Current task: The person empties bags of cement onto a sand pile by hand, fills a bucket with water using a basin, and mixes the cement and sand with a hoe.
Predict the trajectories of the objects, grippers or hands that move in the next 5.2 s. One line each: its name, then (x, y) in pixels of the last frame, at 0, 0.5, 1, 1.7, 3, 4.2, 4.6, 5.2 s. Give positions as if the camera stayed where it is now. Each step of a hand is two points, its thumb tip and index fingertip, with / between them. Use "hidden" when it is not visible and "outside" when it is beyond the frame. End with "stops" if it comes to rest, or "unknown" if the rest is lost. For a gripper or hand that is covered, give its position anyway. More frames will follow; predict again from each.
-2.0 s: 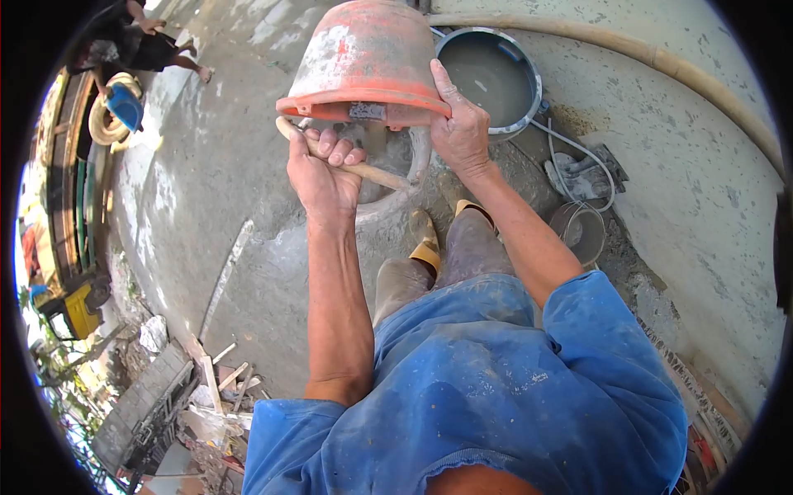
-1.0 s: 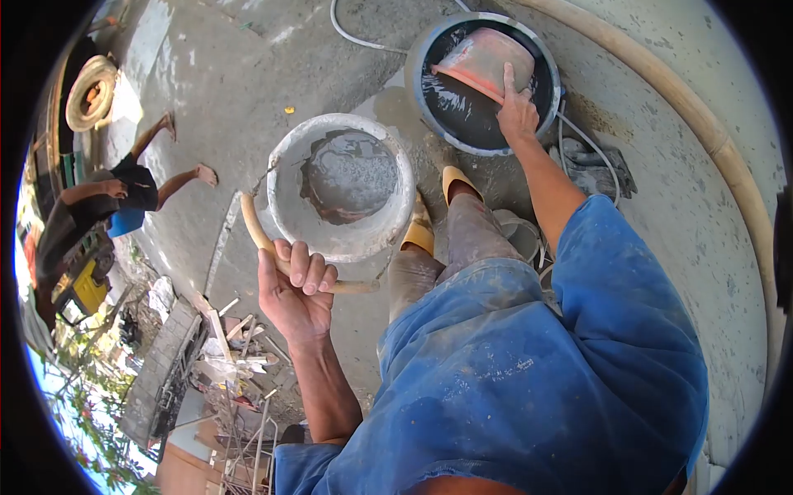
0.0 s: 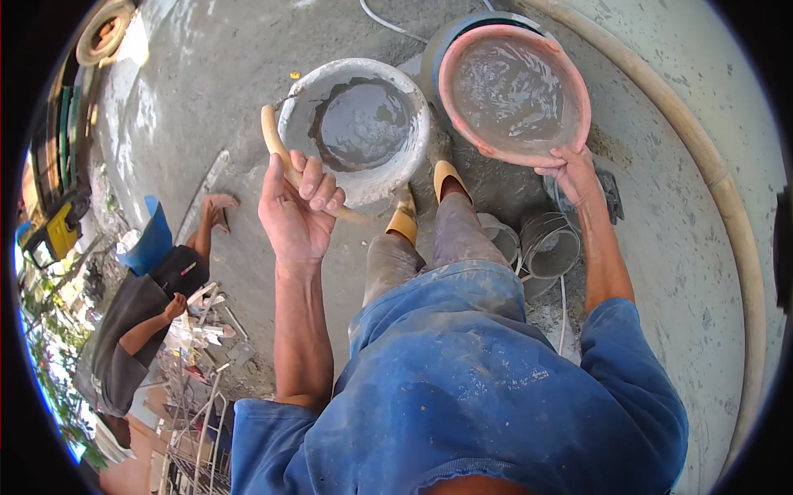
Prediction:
red plastic basin: (514, 95) (438, 101) (367, 132) (494, 91) hidden hidden hidden hidden
white bucket with handle: (356, 134) (347, 148) (344, 159) (314, 189) (320, 393) (394, 452) (398, 459) (406, 474)
left hand: (273, 158)/(299, 165) (280, 148)/(298, 161) (263, 171)/(280, 179) (252, 243)/(260, 249) (378, 430)/(376, 424) (447, 438)/(448, 434) (437, 424)/(436, 422) (448, 459)/(448, 457)
right hand: (554, 148)/(551, 135) (512, 143)/(525, 87) (449, 175)/(465, 128) (514, 123)/(509, 124) (320, 416)/(317, 415) (390, 467)/(389, 467) (399, 475)/(397, 474) (404, 488)/(404, 487)

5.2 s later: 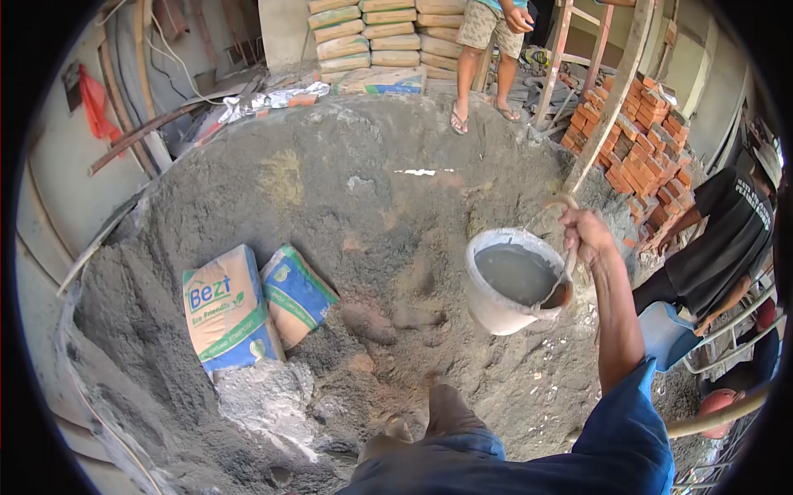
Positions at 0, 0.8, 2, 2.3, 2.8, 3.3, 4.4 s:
white bucket with handle: (514, 281) (525, 124) (433, 69) (407, 58) stops
left hand: (299, 357)/(302, 355) (351, 458)/(356, 460) unknown
right hand: (565, 215)/(560, 211) (543, 51)/(544, 56) (251, 180)/(241, 167) unknown

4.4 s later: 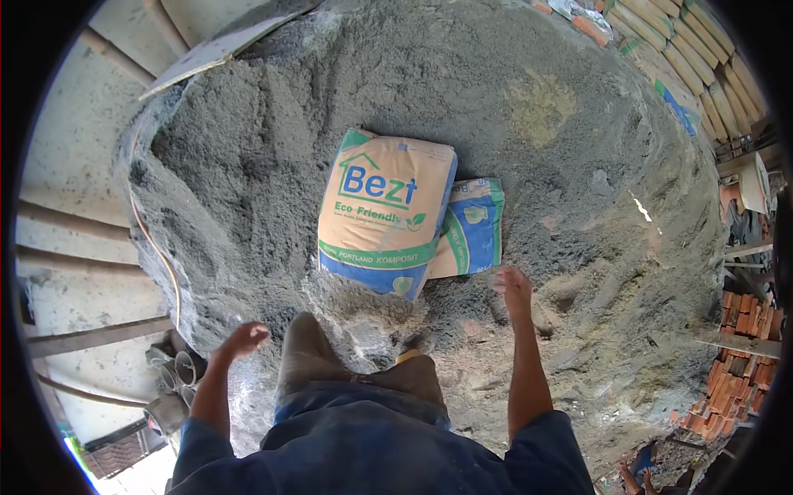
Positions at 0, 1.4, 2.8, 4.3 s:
brown Bezt cement bag: (385, 213) (391, 214) (353, 313) (343, 339)
left hand: (267, 333)/(267, 330) (357, 137)/(349, 146) (283, 290)/(288, 294) (271, 307)/(265, 320)
right hand: (505, 270)/(500, 269) (441, 146)/(447, 156) (406, 347)/(409, 345) (401, 352)/(390, 368)

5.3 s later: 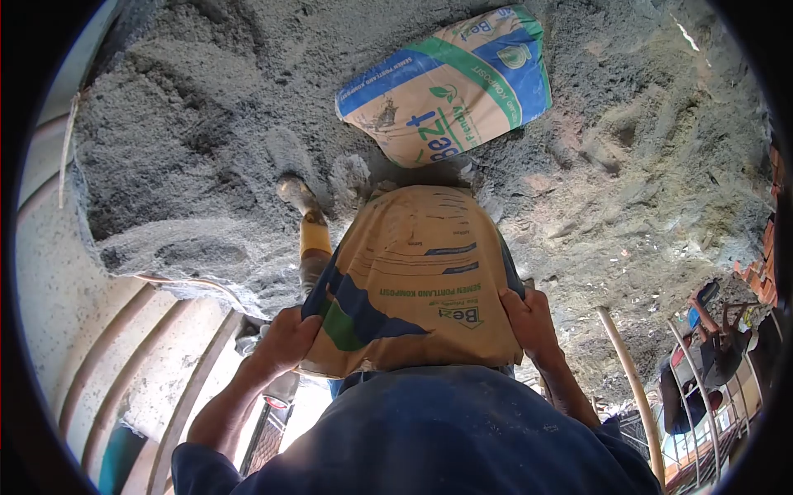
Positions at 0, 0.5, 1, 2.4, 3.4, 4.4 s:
brown Bezt cement bag: (415, 282) (432, 298) (430, 286) (436, 303) (495, 287) (350, 354)
left hand: (314, 317)/(317, 329) (329, 351)/(323, 353) (324, 321)/(323, 322) (334, 343)/(334, 340) (366, 327)/(374, 340) (274, 334)/(289, 334)
right hand: (507, 291)/(507, 310) (520, 321)/(509, 332) (513, 308)/(509, 319) (522, 328)/(514, 331) (554, 314)/(562, 287) (392, 361)/(392, 357)

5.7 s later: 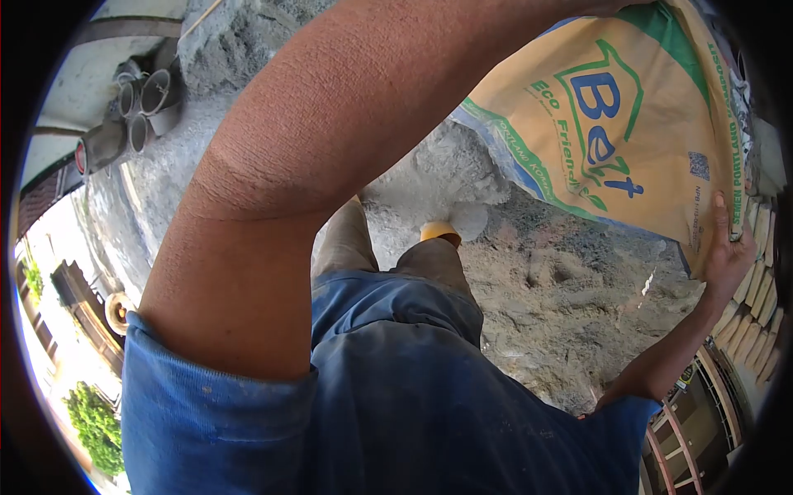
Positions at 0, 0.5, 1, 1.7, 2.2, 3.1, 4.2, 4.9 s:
brown Bezt cement bag: hidden (633, 108) (614, 129) (585, 223) (560, 268) (519, 259) (500, 294) (517, 278)

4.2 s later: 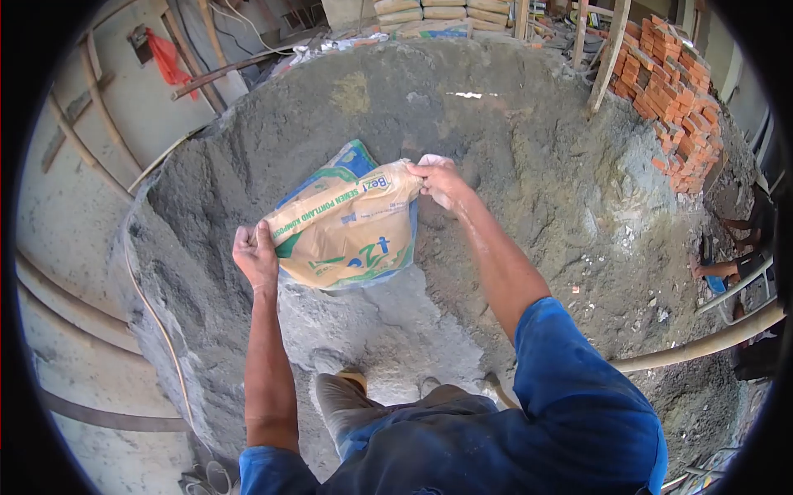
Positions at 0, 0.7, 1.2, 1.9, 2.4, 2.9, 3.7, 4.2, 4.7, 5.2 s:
brown Bezt cement bag: (347, 229) (335, 217) (323, 199) (335, 122) (348, 38) (345, 27) hidden hidden hidden hidden
hoe with wooden handle: (501, 392) (501, 392) (501, 392) (501, 392) (501, 392) (501, 392) (501, 392) (504, 401) (512, 390) (477, 335)
left hand: (262, 222)/(262, 239) (262, 189)/(263, 205) (281, 118)/(279, 133) (371, 35)/(362, 33) outside (403, 125)/(396, 134) (431, 248)/(429, 255) (513, 400)/(506, 408) (537, 385)/(529, 394) (522, 306)/(523, 313)
right hand: (408, 164)/(418, 171) (418, 152)/(422, 140) (399, 127)/(398, 118) (384, 92)/(381, 92) (372, 25)/(373, 27) (355, 51)/(358, 57) (401, 159)/(401, 165) (423, 216)/(419, 219) (453, 189)/(449, 190) (455, 228)/(454, 231)

